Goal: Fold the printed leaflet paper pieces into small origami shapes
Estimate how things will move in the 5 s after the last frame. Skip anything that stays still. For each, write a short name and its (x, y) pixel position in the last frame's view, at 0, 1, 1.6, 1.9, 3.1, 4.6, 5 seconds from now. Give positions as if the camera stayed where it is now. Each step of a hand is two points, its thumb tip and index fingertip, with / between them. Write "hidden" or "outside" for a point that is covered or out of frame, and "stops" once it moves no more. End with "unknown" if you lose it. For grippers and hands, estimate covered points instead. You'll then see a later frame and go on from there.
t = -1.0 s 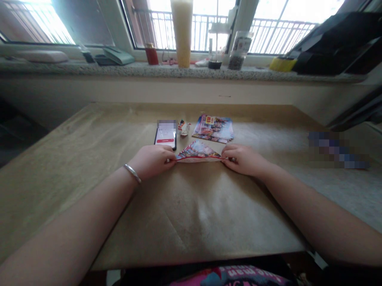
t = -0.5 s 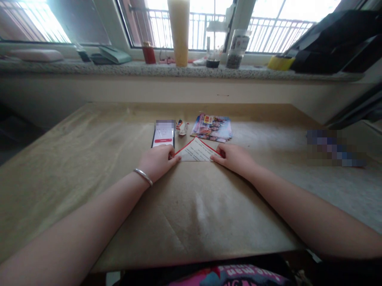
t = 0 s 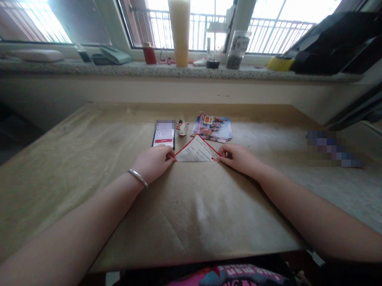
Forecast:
square printed leaflet sheet: (196, 152) (198, 161) (196, 159) (195, 161) (195, 159) (192, 155) (192, 154)
left hand: (174, 159)/(173, 159) (175, 156)/(176, 160) (177, 156)/(178, 157) (181, 161)/(182, 160) (187, 173)/(194, 171) (190, 167)/(189, 170) (186, 162)/(189, 161)
right hand: (219, 158)/(220, 159) (221, 166)/(218, 168) (217, 165)/(214, 167) (215, 167)/(210, 169) (211, 167)/(210, 170) (206, 167)/(204, 169) (208, 165)/(205, 164)

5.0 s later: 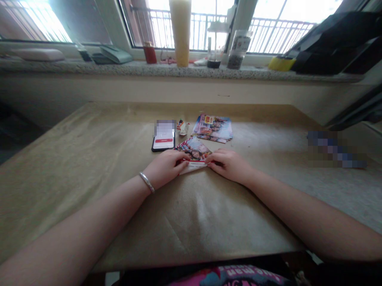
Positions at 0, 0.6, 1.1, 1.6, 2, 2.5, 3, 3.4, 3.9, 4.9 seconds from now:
left hand: (187, 162)/(190, 162) (186, 161)/(188, 159) (188, 170)/(190, 166) (188, 169)/(189, 166) (188, 168)/(188, 166) (189, 168)/(192, 163) (190, 169)/(192, 164) (191, 169)/(192, 166) (194, 171)/(198, 163) (195, 171)/(200, 163)

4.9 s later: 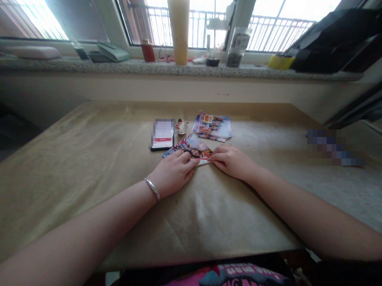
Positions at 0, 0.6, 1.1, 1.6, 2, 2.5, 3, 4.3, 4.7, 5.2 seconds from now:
left hand: (195, 170)/(200, 162) (196, 178)/(200, 163) (195, 178)/(201, 164) (195, 178)/(204, 164) (195, 178)/(203, 165) (195, 178)/(202, 166) (195, 178)/(201, 167) (194, 177)/(203, 165) (194, 175)/(203, 166) (191, 175)/(198, 170)
right hand: (211, 161)/(207, 163) (212, 162)/(210, 163) (212, 163)/(205, 165) (212, 165)/(201, 165) (215, 165)/(208, 166) (221, 163)/(214, 165) (228, 160)/(220, 164) (214, 167)/(201, 167) stops

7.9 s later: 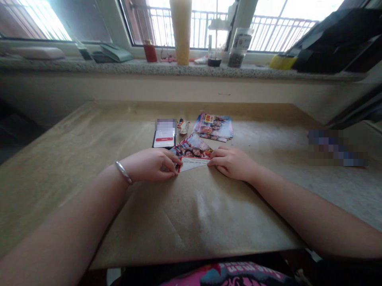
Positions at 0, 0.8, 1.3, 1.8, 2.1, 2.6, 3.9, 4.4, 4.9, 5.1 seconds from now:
square printed leaflet sheet: (194, 152) (194, 148) (195, 149) (196, 151) (196, 150) (198, 151) (210, 161) (210, 157) (202, 147) (203, 148)
left hand: (175, 174)/(177, 179) (187, 171)/(198, 167) (185, 169)/(191, 171) (175, 167)/(187, 173) (174, 165)/(184, 173) (174, 164)/(179, 173) (184, 169)/(195, 172) (181, 162)/(189, 158) (185, 167)/(194, 158) (185, 167)/(194, 159)
right hand: (216, 164)/(209, 167) (207, 167)/(197, 166) (213, 164)/(205, 166) (223, 161)/(213, 166) (227, 159)/(220, 164) (234, 157)/(228, 164) (221, 148)/(219, 143) (223, 144)/(219, 146) (217, 154)/(213, 143) (216, 160)/(209, 148)

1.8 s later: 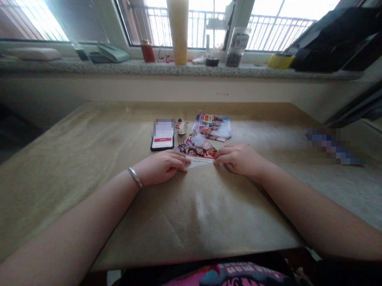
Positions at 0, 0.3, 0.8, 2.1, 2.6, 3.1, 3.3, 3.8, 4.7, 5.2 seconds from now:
square printed leaflet sheet: (196, 151) (197, 151) (199, 152) (211, 161) (211, 157) (203, 147) (204, 149) (206, 153) (215, 154) (215, 154)
left hand: (177, 168)/(188, 173) (175, 166)/(186, 174) (175, 165)/(180, 174) (185, 169)/(196, 172) (182, 162)/(190, 159) (187, 168)/(196, 158) (186, 168)/(195, 159) (187, 173)/(197, 160) (189, 178)/(200, 162) (189, 177)/(201, 162)
right hand: (224, 161)/(214, 166) (228, 159)/(221, 164) (235, 157)/(229, 164) (222, 148)/(219, 143) (224, 144)/(220, 146) (218, 155)/(214, 143) (217, 160)/(210, 148) (219, 167)/(217, 170) (221, 151)/(228, 154) (221, 152)/(227, 154)

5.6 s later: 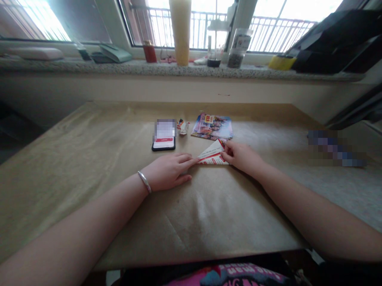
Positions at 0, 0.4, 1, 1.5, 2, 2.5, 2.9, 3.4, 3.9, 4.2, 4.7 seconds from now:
left hand: (191, 177)/(201, 160) (192, 178)/(202, 163) (192, 177)/(204, 168) (192, 176)/(204, 164) (194, 174)/(204, 164) (194, 174)/(203, 164) stops
right hand: (222, 154)/(227, 157) (225, 153)/(228, 154) (212, 170)/(215, 165) (215, 148)/(224, 157) (215, 149)/(216, 147) (205, 160)/(208, 159) (207, 160)/(210, 160) (207, 159)/(210, 160) (203, 162)/(209, 160) (205, 160)/(208, 161) (205, 159)/(208, 161)

